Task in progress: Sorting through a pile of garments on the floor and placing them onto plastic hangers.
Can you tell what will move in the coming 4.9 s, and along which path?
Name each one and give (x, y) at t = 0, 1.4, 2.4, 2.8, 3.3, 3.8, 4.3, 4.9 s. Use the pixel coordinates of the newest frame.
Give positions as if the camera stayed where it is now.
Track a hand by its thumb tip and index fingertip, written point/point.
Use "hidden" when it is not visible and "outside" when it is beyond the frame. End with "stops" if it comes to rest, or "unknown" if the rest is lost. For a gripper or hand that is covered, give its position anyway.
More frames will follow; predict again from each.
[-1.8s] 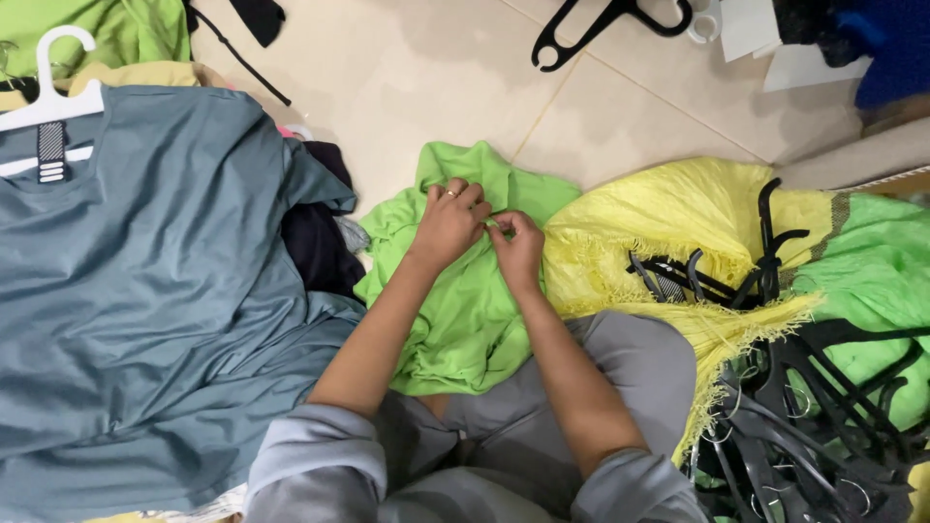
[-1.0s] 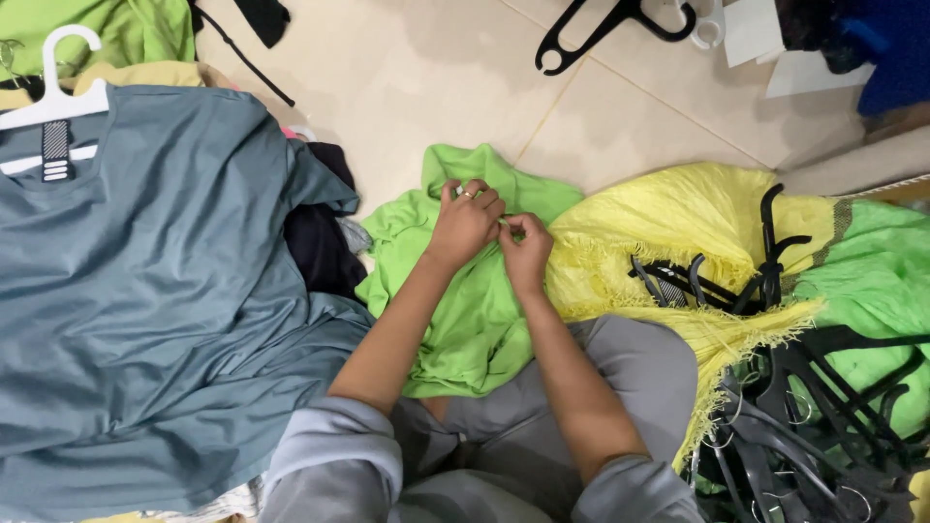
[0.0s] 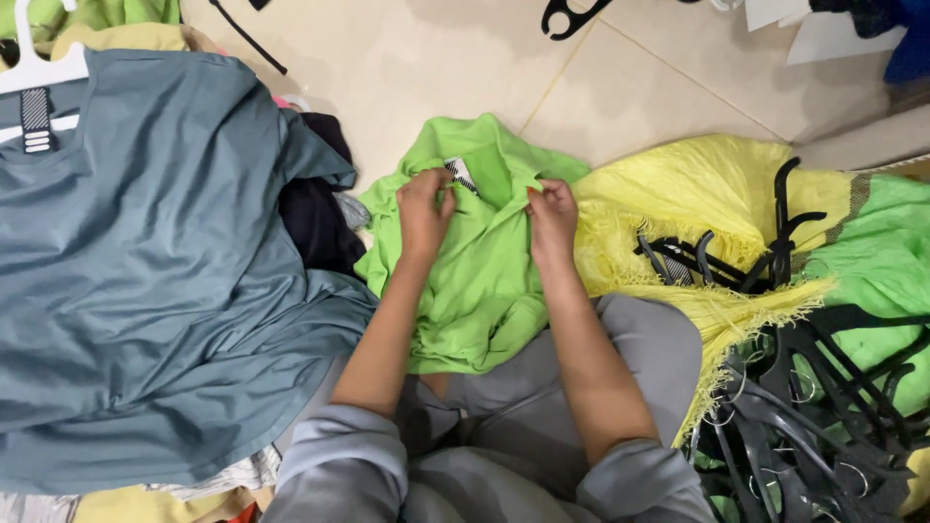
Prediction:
black hanger with metal hook: hidden (793, 389) (796, 430) (791, 411) (779, 390) (779, 383) (796, 393) (794, 388)
left hand: (452, 194)/(455, 182) (698, 350)/(730, 320) (693, 392)/(723, 368) (701, 395)/(734, 368) (717, 381)/(735, 359) (716, 385)/(716, 373) (704, 358)/(701, 357) (712, 364)/(710, 363)
right hand: (528, 189)/(541, 187) (734, 380)/(744, 356) (815, 461)/(818, 442) (801, 431)/(814, 415) (785, 410)/(799, 396) (779, 402)/(797, 389) (810, 419)/(821, 404) (802, 421)/(813, 406)

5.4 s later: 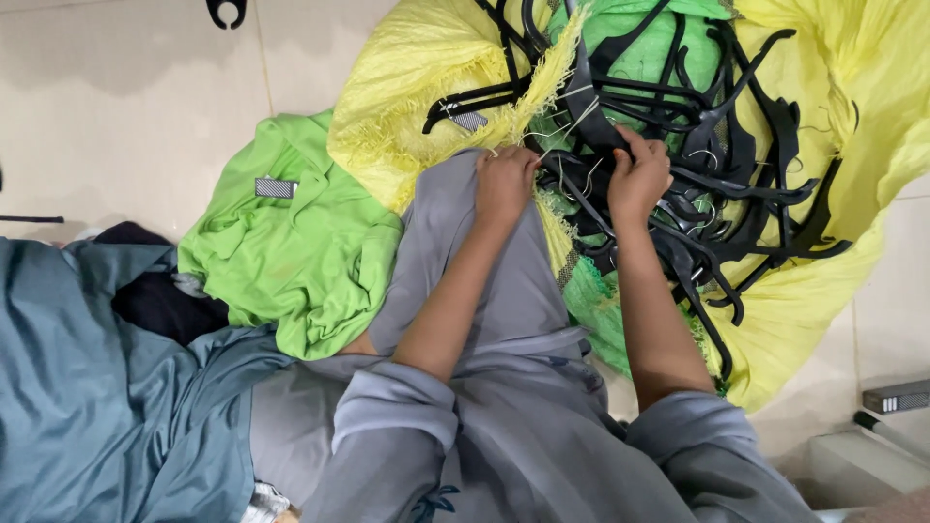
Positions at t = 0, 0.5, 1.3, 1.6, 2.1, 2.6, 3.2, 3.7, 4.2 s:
black hanger with metal hook: (596, 125) (603, 123) (587, 150) (586, 161) (628, 188) (634, 202) (635, 202) (654, 193) (638, 211)
left hand: (537, 165)/(536, 166) (531, 164)/(525, 158) (545, 158)/(537, 125) (528, 131)/(527, 122) (495, 112)/(488, 110) (485, 108)/(477, 80) (488, 102)/(486, 86) (512, 117)/(492, 78) (613, 193)/(593, 201)
right hand: (619, 149)/(618, 132) (620, 151)/(623, 129) (623, 176)/(612, 156) (627, 183)/(618, 164) (673, 196)/(658, 182) (677, 205)/(662, 193) (688, 212)/(669, 191) (711, 204)/(693, 182) (693, 227)/(675, 201)

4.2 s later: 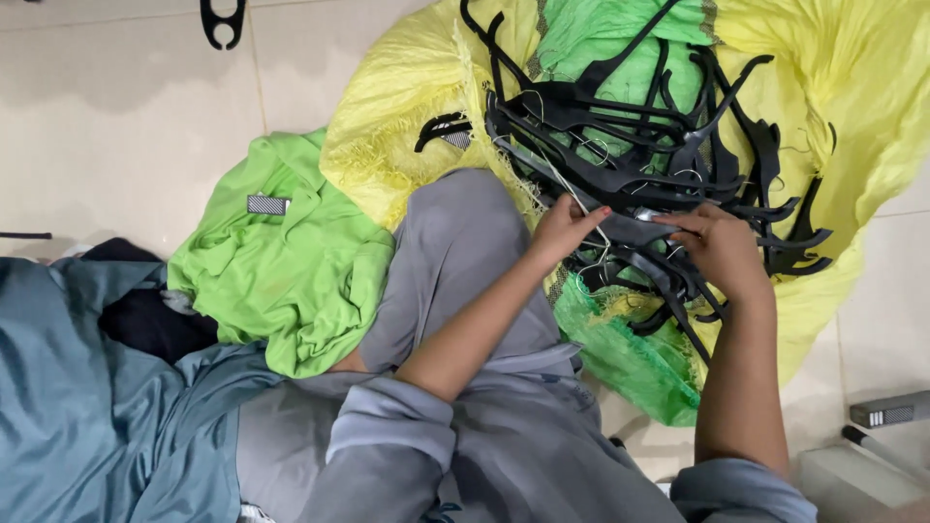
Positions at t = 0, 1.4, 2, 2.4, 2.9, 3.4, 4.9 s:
lime green polo shirt: (282, 256) (282, 256) (282, 256) (282, 256) (282, 256) (282, 256) (218, 301)
black hanger with metal hook: (625, 228) (628, 247) (646, 211) (641, 166) (635, 167) (640, 253) (234, 188)
left hand: (601, 211)/(582, 219) (493, 140)/(495, 138) (520, 165)/(482, 125) (601, 219)/(565, 173) (569, 217)/(572, 215) (471, 174)/(443, 151) (201, 207)/(186, 199)
right hand: (678, 243)/(660, 219) (670, 256)/(659, 242) (701, 236)/(689, 211) (690, 201)/(679, 170) (684, 194)/(671, 175) (695, 271)/(672, 256) (270, 180)/(267, 177)

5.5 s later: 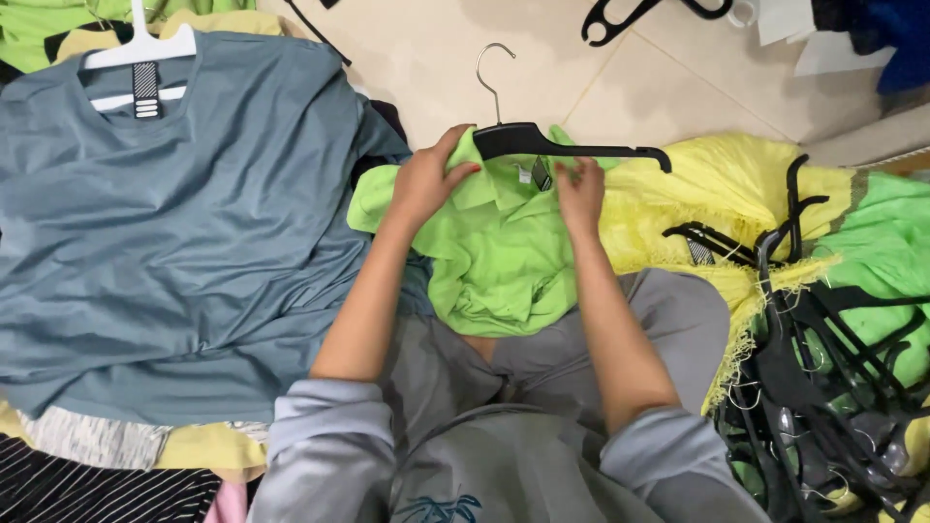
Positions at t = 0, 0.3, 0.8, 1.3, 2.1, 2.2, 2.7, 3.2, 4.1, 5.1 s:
lime green polo shirt: (497, 232) (495, 236) (508, 237) (504, 241) (469, 258) (428, 259) (264, 248) (262, 162) (210, 227) (157, 296)
black hanger with metal hook: (511, 139) (487, 152) (485, 176) (485, 194) (446, 187) (387, 163) (103, 131) (105, 39) (52, 68) (42, 79)
left hand: (475, 168)/(468, 127) (454, 182)/(449, 141) (447, 199)/(450, 172) (442, 204)/(443, 183) (423, 207)/(385, 151) (367, 213)/(298, 129) (86, 212)/(66, 176) (52, 100)/(33, 73) outside (196, 68)/(170, 41)
right hand: (559, 172)/(577, 159) (572, 172)/(574, 172) (656, 168)/(653, 167) (681, 173)/(679, 169) (558, 171)/(540, 153) (526, 143)/(497, 117) (300, 133)/(241, 95) (342, 265)/(316, 204) (132, 450)/(86, 419) (472, 146)/(469, 111)

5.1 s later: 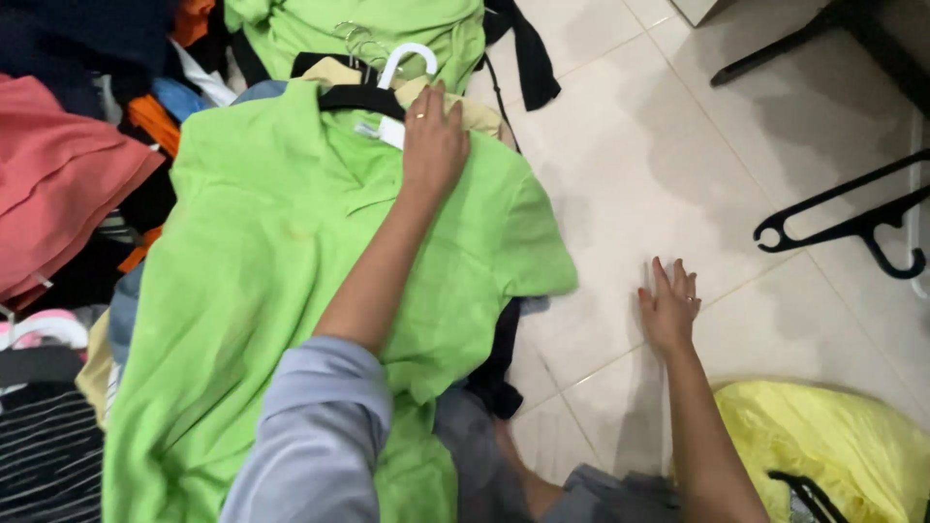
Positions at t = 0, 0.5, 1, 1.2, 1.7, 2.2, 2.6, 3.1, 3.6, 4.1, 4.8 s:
lime green polo shirt: (298, 276) (300, 266) (300, 266) (300, 266) (300, 266) (300, 266) (370, 265) (355, 291) (341, 280) (310, 253) (310, 253)
black hanger with metal hook: (359, 99) (359, 99) (359, 99) (359, 99) (359, 99) (359, 99) (435, 93) (353, 138) (324, 121) (341, 140) (341, 140)
stack of hung shirts with blue-gray T-shirt: (276, 94) (276, 94) (276, 94) (276, 94) (276, 94) (276, 94) (426, 74) (320, 124) (405, 158) (421, 140) (421, 140)
crumpled pale green shirt: (385, 36) (385, 36) (387, 23) (415, 27) (576, 104) (569, 91) (569, 91) (569, 91) (569, 91) (569, 91) (566, 82)
left hand: (459, 129)/(454, 101) (444, 79)/(433, 5) (431, 51)/(429, 19) (462, 43)/(462, 9) (584, 160)/(601, 128) (573, 211)/(567, 207) (313, 85)/(270, 89) (226, 178)/(221, 199) (311, 133)/(288, 99) (369, 121)/(341, 126) (336, 148)/(317, 150)
right hand: (638, 291)/(652, 259) (638, 287)/(656, 260) (639, 289)/(657, 261) (635, 288)/(656, 257) (632, 293)/(648, 265) (605, 218)/(607, 201) (535, 179)/(572, 154) (474, 203)/(486, 174) (440, 190)/(452, 163) (447, 139)/(420, 124) (531, 134)/(554, 113)

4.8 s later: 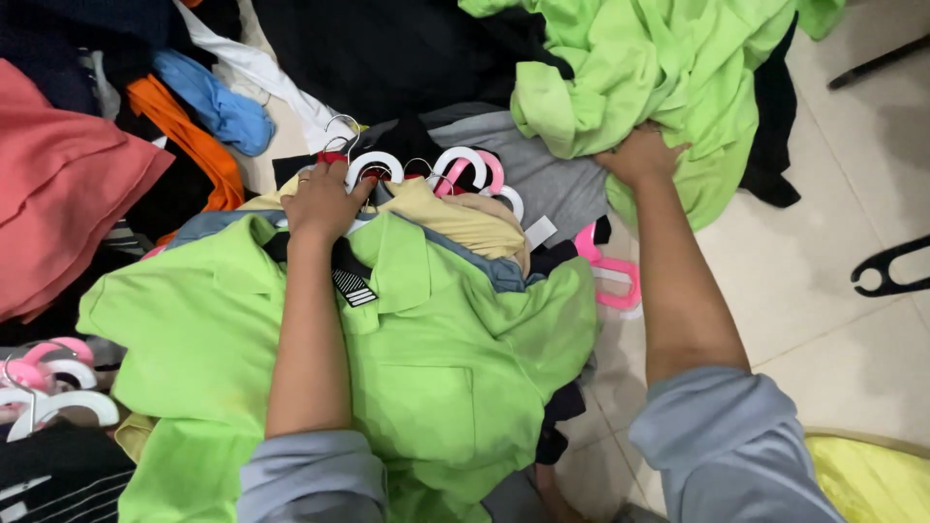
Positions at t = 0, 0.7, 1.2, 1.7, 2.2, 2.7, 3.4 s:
crumpled pale green shirt: (654, 109) (779, 215) (882, 385) stops
gray garment on pink hanger: (545, 174) (545, 174) (545, 174) (578, 166) (568, 145) (571, 145) (607, 155)
left hand: (369, 178)/(346, 175) (523, 202)/(530, 170) (480, 184)/(477, 162) (567, 248)/(552, 225) (567, 254)/(533, 251) (568, 251)/(536, 247) (546, 279)/(536, 233)
right hand: (595, 158)/(623, 131) (777, 254)/(788, 247) (776, 396)/(786, 377) (601, 262)/(624, 272) (576, 226)/(581, 227) (580, 218)/(578, 222) (623, 249)/(625, 231)

